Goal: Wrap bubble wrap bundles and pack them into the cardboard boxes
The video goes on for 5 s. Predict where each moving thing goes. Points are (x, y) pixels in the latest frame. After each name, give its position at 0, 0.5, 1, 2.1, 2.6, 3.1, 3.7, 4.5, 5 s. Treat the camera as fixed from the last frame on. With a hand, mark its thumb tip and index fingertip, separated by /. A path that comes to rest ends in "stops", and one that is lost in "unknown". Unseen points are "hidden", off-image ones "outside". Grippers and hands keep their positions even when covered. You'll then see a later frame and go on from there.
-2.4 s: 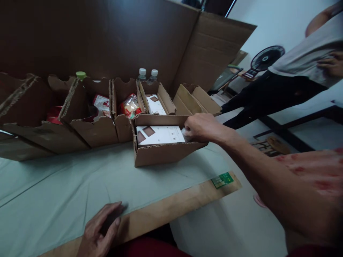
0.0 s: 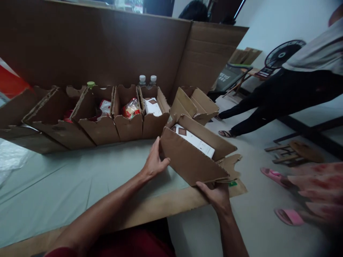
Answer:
cardboard bin with white carton: (197, 152) (200, 144) (191, 131) (182, 112) (174, 105) stops
cardboard bin with white carton: (154, 111) (154, 111) (154, 111) (154, 111) (154, 111) (165, 137) (184, 161) (159, 142) (157, 141)
right hand: (196, 178)/(203, 170) (193, 172)/(206, 166) (189, 158)/(207, 148) (174, 141)/(175, 131) (166, 132)/(167, 117) (185, 160)/(181, 160) (197, 185)/(201, 177) unknown

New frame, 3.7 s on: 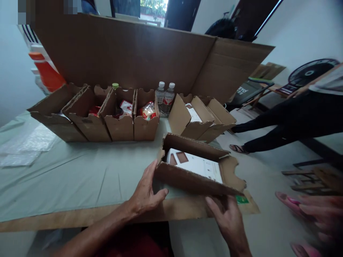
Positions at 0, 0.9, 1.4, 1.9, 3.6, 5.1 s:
cardboard bin with white carton: (197, 168) (172, 146) (171, 145) hidden (173, 152) (162, 171)
left hand: (162, 187)/(156, 160) (146, 167)/(143, 153) (145, 164)/(143, 154) unknown

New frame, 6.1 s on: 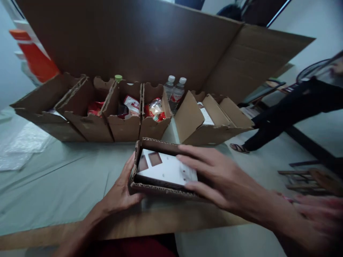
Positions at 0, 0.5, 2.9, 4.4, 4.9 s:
cardboard bin with white carton: (171, 171) (170, 175) (203, 179) hidden (186, 144)
bubble wrap sheet: hidden hidden hidden (5, 157) (1, 144)
left hand: (144, 190)/(136, 155) (139, 193)/(135, 183) (170, 167)/(169, 147) (147, 183)/(144, 160) (16, 142)/(13, 138)
right hand: (195, 183)/(181, 160) (205, 189)/(199, 168) (215, 214)/(208, 204) unknown

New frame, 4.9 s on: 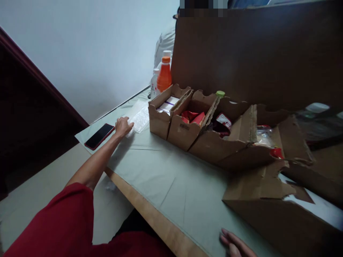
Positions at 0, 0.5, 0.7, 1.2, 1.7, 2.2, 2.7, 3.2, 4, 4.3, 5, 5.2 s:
cardboard bin with white carton: (295, 211) (295, 211) (295, 211) (295, 211) (295, 211) (295, 211) (295, 211) (295, 211) (295, 211) (295, 211) (295, 211) (341, 249)
bubble wrap sheet: (131, 124) (130, 132) (137, 191) (194, 224) (191, 219) (190, 229) (190, 219) (193, 217) (185, 213) (177, 231) hidden hidden
left hand: (132, 124)/(131, 121) (127, 137)/(127, 131) (133, 187)/(143, 178) (172, 185)/(181, 170) (164, 203)/(171, 198) outside/(190, 251) (174, 232)/(183, 229) (175, 233)/(186, 228) (174, 209)/(175, 196) (175, 225)/(186, 202) outside/(311, 247) (314, 238)/outside

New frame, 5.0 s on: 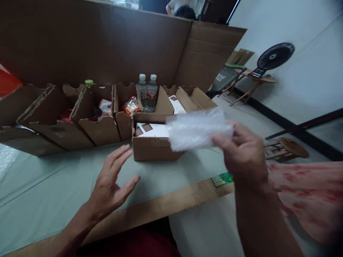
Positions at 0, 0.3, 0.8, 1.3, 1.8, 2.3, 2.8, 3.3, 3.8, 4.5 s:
cardboard bin with white carton: (161, 138) (165, 137) (164, 135) (167, 135) (163, 141) (157, 153) (176, 149) (177, 139) (161, 115) (150, 103)
bubble wrap sheet: (197, 130) (195, 127) (183, 129) (183, 136) (182, 145) (182, 145) (182, 145) (182, 145) hidden hidden
left hand: (136, 171)/(136, 150) (148, 143)/(152, 133) (148, 140)/(150, 137) (146, 145)/(148, 130) (142, 168)/(131, 148) (132, 181)/(120, 158) (151, 165)/(138, 147) (157, 149)/(151, 138) (148, 144)/(143, 136) (135, 190)/(140, 180)
right hand: (203, 135)/(201, 129) (199, 124)/(202, 126) (187, 131)/(186, 131) unknown

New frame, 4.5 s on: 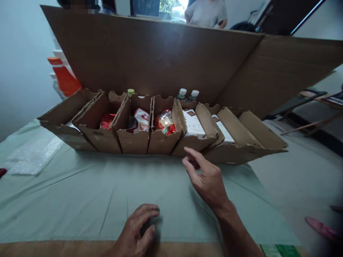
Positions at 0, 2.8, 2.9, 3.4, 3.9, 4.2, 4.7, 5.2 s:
bubble wrap sheet: (35, 155) (11, 166) (50, 192) (124, 218) (129, 211) (124, 212) (120, 219) (113, 223)
left hand: (152, 226)/(160, 214) (46, 167)/(48, 170) (78, 184)/(77, 190) (109, 225)/(116, 216) (110, 210)/(115, 207) (96, 210)/(95, 200) (101, 186)/(105, 170) outside/(112, 246)

